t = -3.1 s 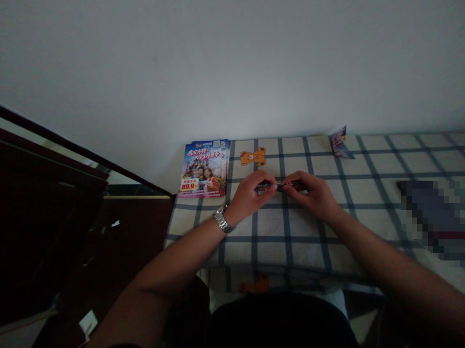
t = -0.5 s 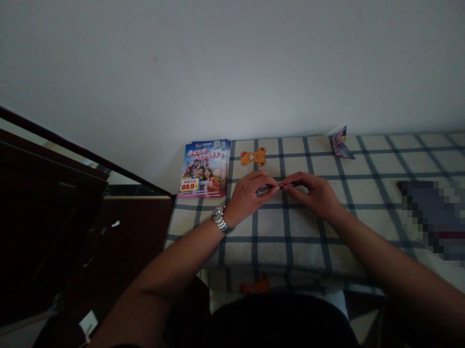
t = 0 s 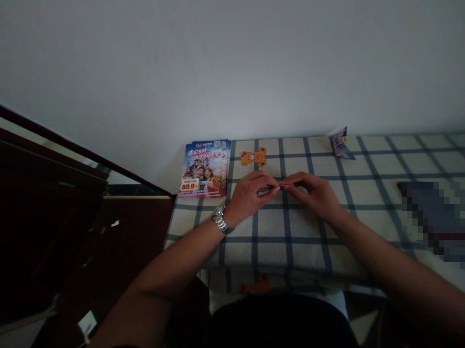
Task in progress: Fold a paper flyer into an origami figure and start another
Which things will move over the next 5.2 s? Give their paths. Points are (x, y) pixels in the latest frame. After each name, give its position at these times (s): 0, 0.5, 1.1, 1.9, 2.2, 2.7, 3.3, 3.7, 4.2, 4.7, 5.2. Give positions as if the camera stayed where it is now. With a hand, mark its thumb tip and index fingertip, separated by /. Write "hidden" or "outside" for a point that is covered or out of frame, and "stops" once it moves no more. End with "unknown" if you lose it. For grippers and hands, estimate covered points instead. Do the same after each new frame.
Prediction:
left hand: (278, 188)/(278, 189) (278, 186)/(276, 187) (281, 187)/(278, 190) (273, 179)/(271, 179) (271, 179)/(270, 180) (277, 185)/(275, 187) (278, 191)/(277, 192) (276, 186)/(274, 186) (275, 183)/(273, 183) (274, 184)/(273, 184) (276, 188)/(276, 187)
right hand: (285, 188)/(283, 186) (286, 186)/(285, 183) (286, 187)/(285, 185) (299, 171)/(297, 177) (296, 175)/(293, 172) (289, 181)/(289, 184) (282, 191)/(282, 192) (287, 184)/(287, 185) (292, 181)/(292, 182) (290, 181)/(290, 182) (286, 189)/(284, 184)

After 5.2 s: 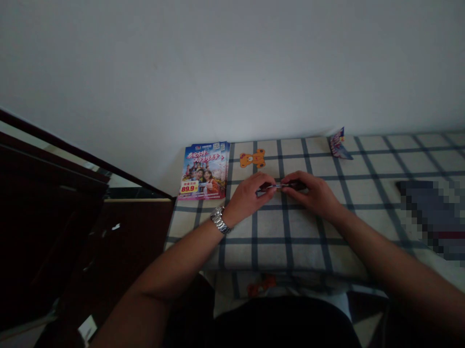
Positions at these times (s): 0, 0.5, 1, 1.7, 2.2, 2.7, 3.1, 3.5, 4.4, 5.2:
left hand: (274, 189)/(274, 188) (277, 189)/(275, 190) (279, 195)/(276, 192) (279, 188)/(276, 174) (284, 194)/(279, 177) (282, 194)/(279, 178) (280, 193)/(277, 179) (281, 194)/(277, 178) (282, 196)/(275, 173) (284, 196)/(277, 174)

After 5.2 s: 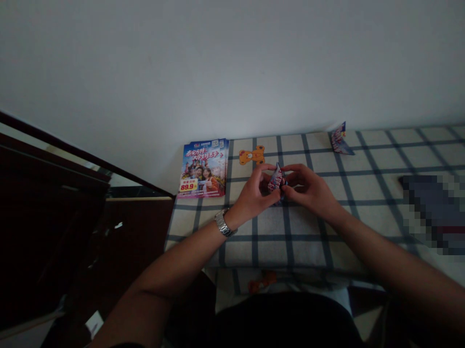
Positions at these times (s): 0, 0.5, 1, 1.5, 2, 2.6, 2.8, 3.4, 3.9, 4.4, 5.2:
folded colorful paper flyer: (278, 183) (278, 182) (279, 181) (279, 180) (280, 180) (281, 178) (280, 178) (278, 174) stops
left hand: (284, 193)/(276, 170) (283, 189)/(276, 169) (277, 180)/(276, 168) (275, 179)/(277, 168) (278, 179)/(276, 168) (281, 181)/(279, 169) (281, 182)/(279, 169) (275, 183)/(270, 189) (272, 185)/(270, 189) (274, 182)/(272, 187) (277, 182)/(274, 187)

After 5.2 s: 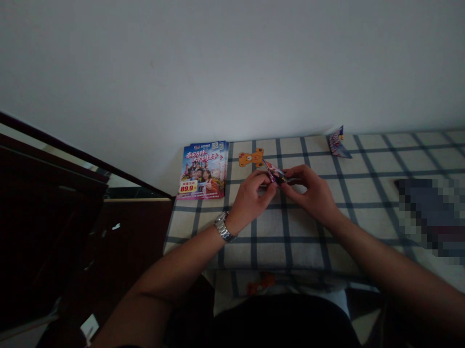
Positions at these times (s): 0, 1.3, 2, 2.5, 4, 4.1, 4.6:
folded colorful paper flyer: (276, 176) (278, 186) (279, 184) (277, 185) (282, 186) (281, 185) (285, 182)
right hand: (281, 185)/(288, 178) (282, 191)/(280, 186) (283, 189)/(280, 190) (283, 189)/(279, 187) (281, 191)/(280, 185) (282, 191)/(280, 184) (281, 191)/(282, 177)

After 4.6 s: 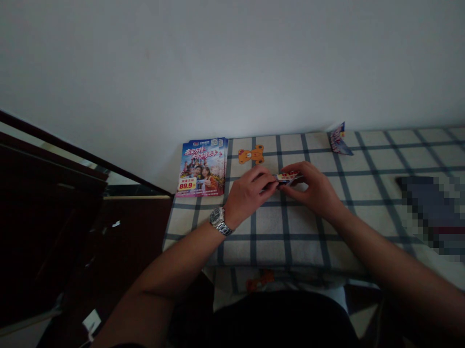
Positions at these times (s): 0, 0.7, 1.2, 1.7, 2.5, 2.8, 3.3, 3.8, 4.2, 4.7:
folded colorful paper flyer: (285, 179) (283, 178) (282, 178) (282, 175) (284, 184) (281, 179) (278, 176) stops
left hand: (276, 184)/(276, 181) (275, 188)/(273, 176) (274, 187)/(272, 177) (273, 186)/(272, 173) (275, 192)/(279, 176) (271, 189)/(277, 172) (272, 189)/(275, 169) (268, 181)/(269, 173) stops
right hand: (281, 187)/(282, 173) (283, 187)/(284, 170) (284, 186)/(283, 172) (285, 187)/(290, 160) (287, 187)/(286, 181) (288, 185)/(288, 181) (292, 180)/(291, 178) (290, 180)/(290, 174) (291, 179)/(290, 173) (292, 179)/(290, 178)

